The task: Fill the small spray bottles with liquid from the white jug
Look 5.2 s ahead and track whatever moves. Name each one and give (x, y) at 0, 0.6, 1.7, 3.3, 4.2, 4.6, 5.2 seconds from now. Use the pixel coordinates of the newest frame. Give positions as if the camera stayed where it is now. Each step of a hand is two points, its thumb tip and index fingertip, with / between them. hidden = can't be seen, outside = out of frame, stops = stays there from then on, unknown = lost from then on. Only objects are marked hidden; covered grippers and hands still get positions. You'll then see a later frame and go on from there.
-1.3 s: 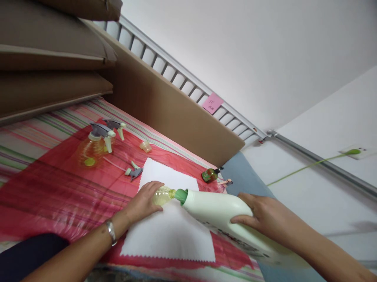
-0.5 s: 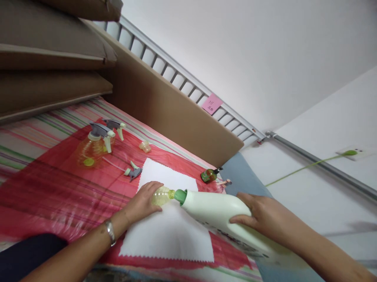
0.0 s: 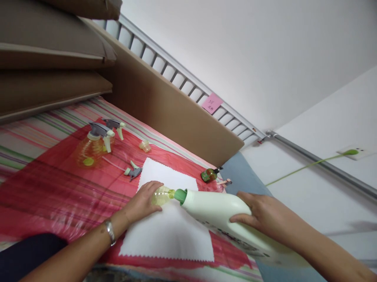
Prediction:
white jug with green spout: (236, 221) (235, 221) (190, 161) (182, 154) stops
small clear yellow bottle: (161, 196) (161, 196) (155, 182) (142, 169) (160, 193) stops
grey trigger spray head: (134, 171) (134, 171) (134, 171) hidden (218, 181) (211, 174) (176, 181)
left hand: (162, 208)/(164, 185) (162, 207)/(164, 185) (158, 194)/(153, 169) (150, 177)/(140, 156) (161, 205)/(160, 183) stops
right hand: (230, 215)/(239, 209) (231, 216)/(240, 210) (201, 159)/(200, 164) (154, 176)/(154, 172) (213, 180)/(212, 182) (206, 174)/(207, 175) (174, 181)/(173, 183)

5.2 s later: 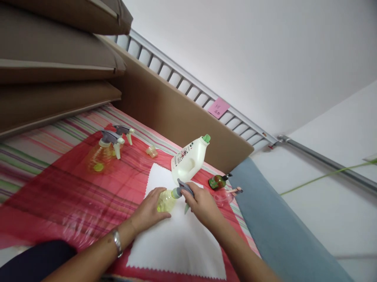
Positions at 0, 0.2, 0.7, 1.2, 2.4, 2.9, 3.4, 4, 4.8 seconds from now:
small clear yellow bottle: (166, 201) (165, 201) (166, 202) (166, 200) (158, 209) (156, 209) (156, 207) (155, 211) (155, 210)
grey trigger spray head: (185, 190) (183, 189) (184, 191) (183, 192) (178, 190) (178, 189) stops
left hand: (169, 214)/(168, 190) (169, 214)/(167, 190) (169, 215)/(168, 191) (174, 204)/(171, 185) (178, 202)/(178, 188) (178, 200)/(177, 192) (176, 196)/(180, 193) (177, 203)/(177, 186) (175, 203)/(173, 184)

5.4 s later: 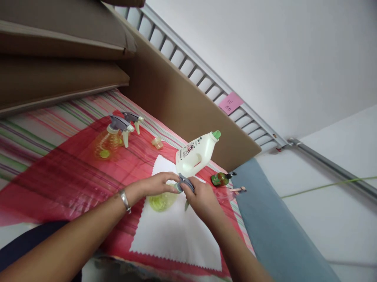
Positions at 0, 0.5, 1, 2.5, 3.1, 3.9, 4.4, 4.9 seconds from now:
small clear yellow bottle: (161, 201) (162, 200) (160, 200) (243, 217) (235, 210) (231, 209) (241, 209) (241, 209)
grey trigger spray head: (186, 184) (187, 184) (185, 184) (270, 219) (254, 207) (251, 204) stops
small clear yellow bottle: (107, 145) (107, 145) (107, 145) (107, 145) (107, 145) (107, 145) (107, 145) (131, 151)
grey trigger spray head: (121, 125) (121, 125) (121, 125) (121, 125) (121, 125) (121, 125) (121, 125) (150, 131)
left hand: (180, 192)/(185, 186) (178, 193)/(182, 183) (181, 197)/(186, 186) (175, 179)/(172, 171) (174, 178)/(171, 170) (173, 182)/(172, 172) (172, 189)/(173, 176) (175, 200)/(177, 185)
right hand: (184, 184)/(184, 189) (184, 183)/(185, 188) (183, 184)/(184, 189) (268, 207)/(264, 208) (259, 200)/(255, 200) (254, 198)/(254, 195) (168, 140)/(166, 138) (144, 131)/(145, 134)

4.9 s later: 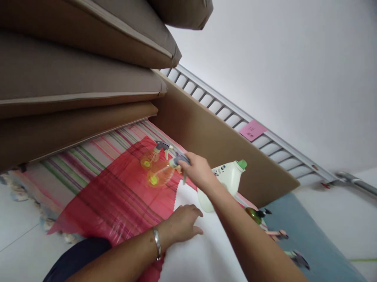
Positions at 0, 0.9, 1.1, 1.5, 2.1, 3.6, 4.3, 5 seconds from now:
white jug with green spout: (225, 180) (225, 180) (225, 180) (225, 180) (225, 180) (225, 180) (224, 185) outside
small clear yellow bottle: (160, 175) (188, 232) (187, 233) (192, 229) (192, 230) (198, 241) (200, 225) (194, 223)
grey trigger spray head: (181, 161) (217, 219) (215, 218) (216, 220) (221, 222) (218, 247) (205, 237) (205, 237)
left hand: (204, 235)/(205, 217) (208, 223)/(212, 213) (208, 225)/(210, 215) (213, 231)/(209, 219) (213, 239)/(209, 226) (206, 264)/(212, 232) (205, 248)/(207, 214) (200, 243)/(202, 214)
right hand: (179, 161)/(179, 164) (216, 219)/(214, 223) (215, 220)/(213, 223) (217, 221)/(215, 224) (228, 226)/(219, 213) (219, 241)/(220, 241) (231, 185)/(229, 186) outside

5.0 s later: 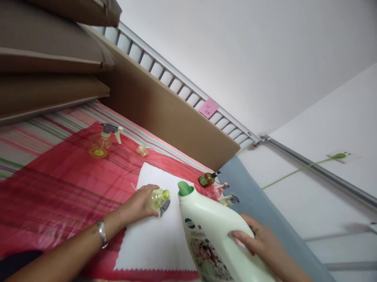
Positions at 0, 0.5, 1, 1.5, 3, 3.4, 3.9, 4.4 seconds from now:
white jug with green spout: (219, 239) (217, 234) (222, 231) (226, 229) (227, 227) stops
right hand: (231, 226)/(229, 226) (223, 228)/(222, 220) (227, 224)/(225, 214) (229, 223)/(228, 213) (230, 222)/(229, 208) stops

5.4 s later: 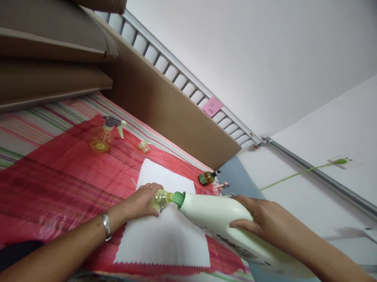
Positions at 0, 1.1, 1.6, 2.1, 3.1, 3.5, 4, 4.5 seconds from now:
white jug with green spout: (232, 225) (223, 238) (193, 174) (189, 168) (182, 156) stops
small clear yellow bottle: (161, 199) (160, 199) (161, 197) (161, 192) (155, 178) (158, 189) (160, 195) (161, 194)
grey trigger spray head: hidden hidden (164, 203) (164, 203) (181, 193) (235, 198) (221, 193) (174, 179)
left hand: (157, 216)/(164, 192) (157, 215)/(164, 191) (158, 216)/(163, 188) (163, 210)/(163, 182) (158, 191)/(157, 168) (160, 202)/(161, 180) (160, 210)/(163, 185) (159, 211)/(163, 185)
right hand: (232, 218)/(232, 207) (229, 229)/(227, 222) (207, 173)/(209, 177) unknown

